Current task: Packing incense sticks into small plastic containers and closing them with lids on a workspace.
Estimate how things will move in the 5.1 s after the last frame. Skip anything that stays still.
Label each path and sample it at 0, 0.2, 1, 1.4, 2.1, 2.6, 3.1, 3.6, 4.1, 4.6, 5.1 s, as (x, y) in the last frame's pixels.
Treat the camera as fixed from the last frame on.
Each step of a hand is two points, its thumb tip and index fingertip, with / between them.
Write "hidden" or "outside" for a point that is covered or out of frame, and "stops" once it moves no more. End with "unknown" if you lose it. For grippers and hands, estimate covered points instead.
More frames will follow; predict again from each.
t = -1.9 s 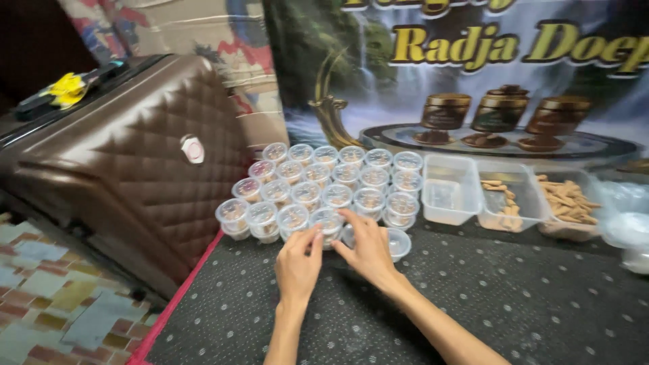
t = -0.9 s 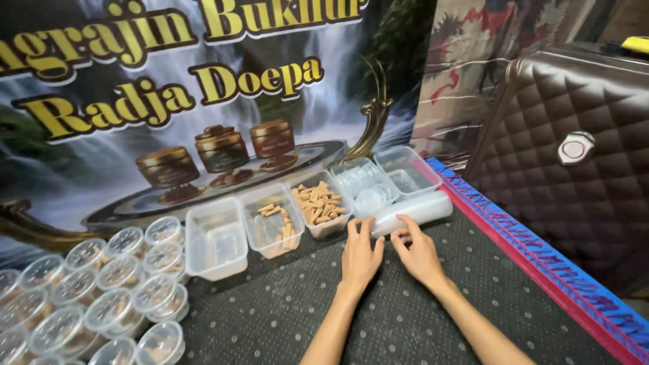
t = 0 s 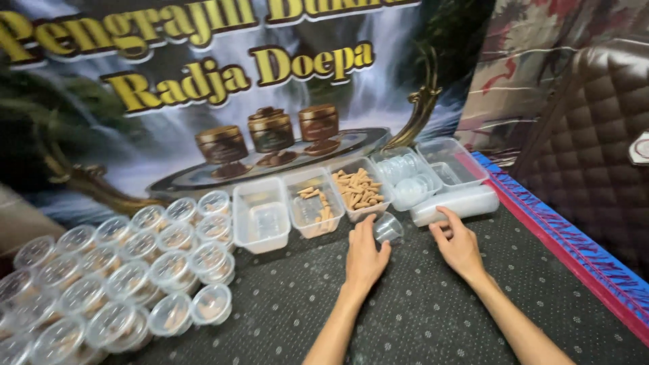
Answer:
small clear plastic cup: (387, 229) (351, 243) (306, 255) stops
brown incense cone: hidden hidden hidden (291, 197) (301, 234) (308, 259) (308, 259) (308, 259) hidden hidden hidden
brown incense cone: hidden hidden hidden hidden hidden hidden hidden (305, 211) (307, 251) (305, 256) (305, 256)
left hand: (386, 246)/(373, 217) (351, 263)/(337, 230) (308, 272)/(291, 241) stops
right hand: (434, 227)/(438, 210) (411, 224)/(412, 211) (313, 228)/(314, 228) (301, 204)/(285, 190) (305, 256)/(304, 256) (310, 215)/(307, 214) (309, 191)/(310, 192) (301, 212)/(299, 214) (313, 250)/(312, 248) (312, 237)/(310, 233) (308, 197)/(312, 197)

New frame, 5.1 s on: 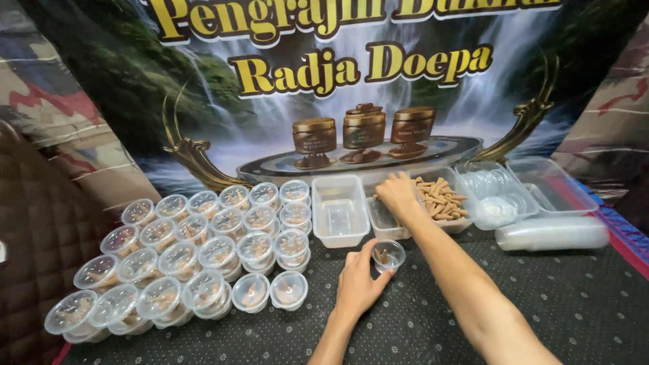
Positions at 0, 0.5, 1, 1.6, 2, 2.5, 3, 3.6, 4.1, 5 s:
small clear plastic cup: (387, 257) (388, 256) (387, 258) (389, 259) (390, 258) (387, 256) (387, 255) (388, 258) (395, 259) (495, 248)
brown incense cone: hidden hidden hidden hidden hidden hidden hidden (386, 251) (394, 256) (490, 244)
left hand: (392, 272)/(377, 241) (391, 270)/(378, 240) (395, 277)/(379, 242) (396, 278)/(379, 242) (393, 277)/(378, 243) (392, 272)/(377, 241) (391, 271)/(376, 241) (395, 276)/(380, 242) (402, 276)/(387, 241) (496, 262)/(482, 231)
right hand: (380, 197)/(383, 198) (384, 194)/(381, 188) (399, 259)/(399, 255) (400, 258)/(400, 255) (397, 208)/(398, 205) (382, 194)/(383, 196) (380, 202)/(384, 203) (401, 256)/(394, 253) (407, 264)/(404, 263) (504, 199)/(500, 197)

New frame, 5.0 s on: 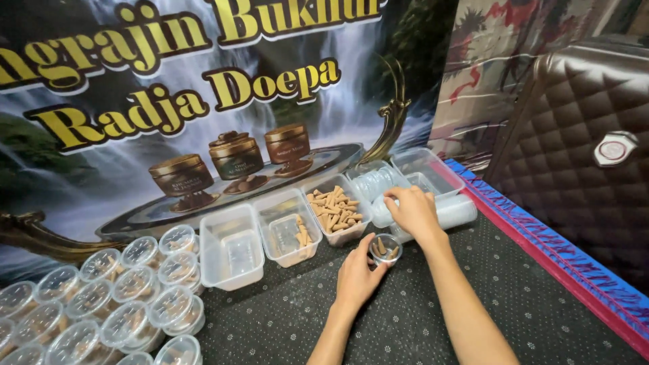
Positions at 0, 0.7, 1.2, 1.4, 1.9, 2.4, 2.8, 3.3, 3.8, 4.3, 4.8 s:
small clear plastic cup: (384, 249) (385, 250) (385, 250) (385, 249) (385, 249) (385, 251) (382, 250) (312, 282) (299, 283) stops
round clear plastic lid: hidden hidden hidden hidden hidden hidden hidden (339, 255) (306, 307) (306, 316) (308, 317)
left hand: (388, 262)/(374, 234) (388, 263)/(374, 235) (389, 263)/(375, 234) (388, 262)/(375, 234) (389, 263)/(375, 234) (389, 263)/(375, 234) (386, 265)/(370, 234) (320, 301)/(299, 268) (294, 304)/(288, 296) (295, 307)/(295, 302) (296, 305)/(296, 299)
right hand: (387, 199)/(385, 196) (396, 201)/(388, 197) (384, 206)/(377, 192) (383, 204)/(375, 193) (393, 199)/(382, 190) (401, 198)/(402, 197) (403, 192)/(406, 191) (348, 243)/(342, 233) (310, 292)/(307, 282) (305, 300)/(300, 287) (311, 296)/(301, 286)

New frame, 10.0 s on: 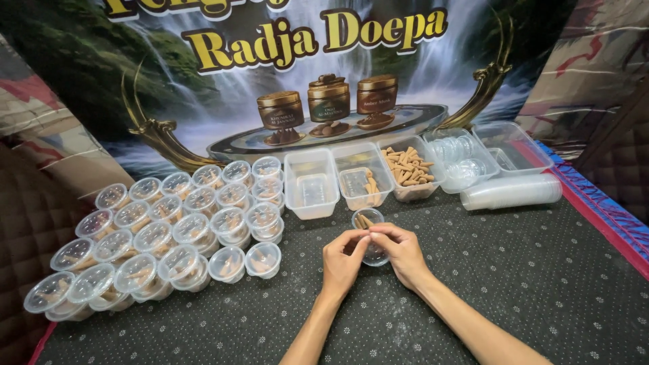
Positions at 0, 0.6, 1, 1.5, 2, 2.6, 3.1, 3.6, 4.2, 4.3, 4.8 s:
small clear plastic cup: (367, 221) (367, 221) (367, 221) (367, 221) (366, 224) (360, 233) stops
round clear plastic lid: (374, 252) (374, 248) (373, 249) (372, 248) (399, 217) (367, 227) (366, 227) stops
left hand: (369, 237)/(371, 231) (373, 239)/(373, 229) (368, 235)/(369, 228) (368, 235)/(369, 228) (373, 244)/(360, 228) (368, 242)/(355, 219) (369, 239)/(359, 217) (370, 240)/(362, 220) (366, 237)/(355, 216) stops
right hand: (370, 235)/(367, 228) (373, 232)/(371, 226) (374, 233)/(369, 225) (374, 232)/(368, 222) (410, 208)/(407, 201) (370, 238)/(360, 219) (370, 235)/(366, 225) (369, 233)/(365, 235) (368, 238)/(366, 227) (369, 236)/(367, 227) (369, 231)/(373, 224)

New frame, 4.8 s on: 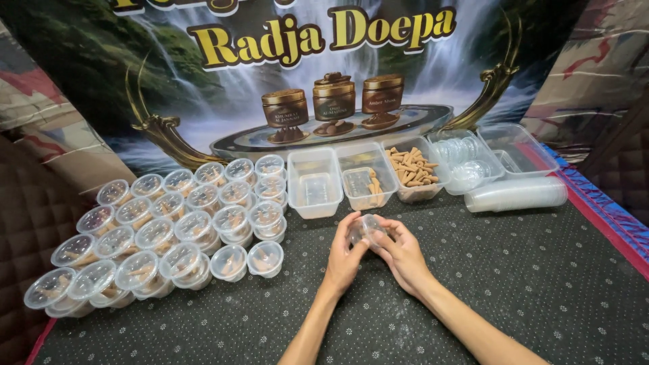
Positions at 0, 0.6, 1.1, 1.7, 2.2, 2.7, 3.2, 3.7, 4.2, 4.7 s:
left hand: (370, 239)/(360, 211) (353, 228)/(358, 225) (356, 227)/(352, 212) (354, 227)/(351, 213) (366, 238)/(358, 213) (353, 226)/(357, 216) (354, 227)/(355, 220) (356, 230)/(353, 219) (359, 233)/(351, 216) (362, 234)/(355, 213)
right hand: (373, 230)/(377, 223) (366, 239)/(376, 225) (370, 236)/(377, 225) (369, 239)/(372, 224) (365, 250)/(368, 222) (364, 250)/(365, 214) (367, 244)/(367, 216) (368, 240)/(370, 220) (368, 239)/(369, 221) (366, 243)/(371, 219)

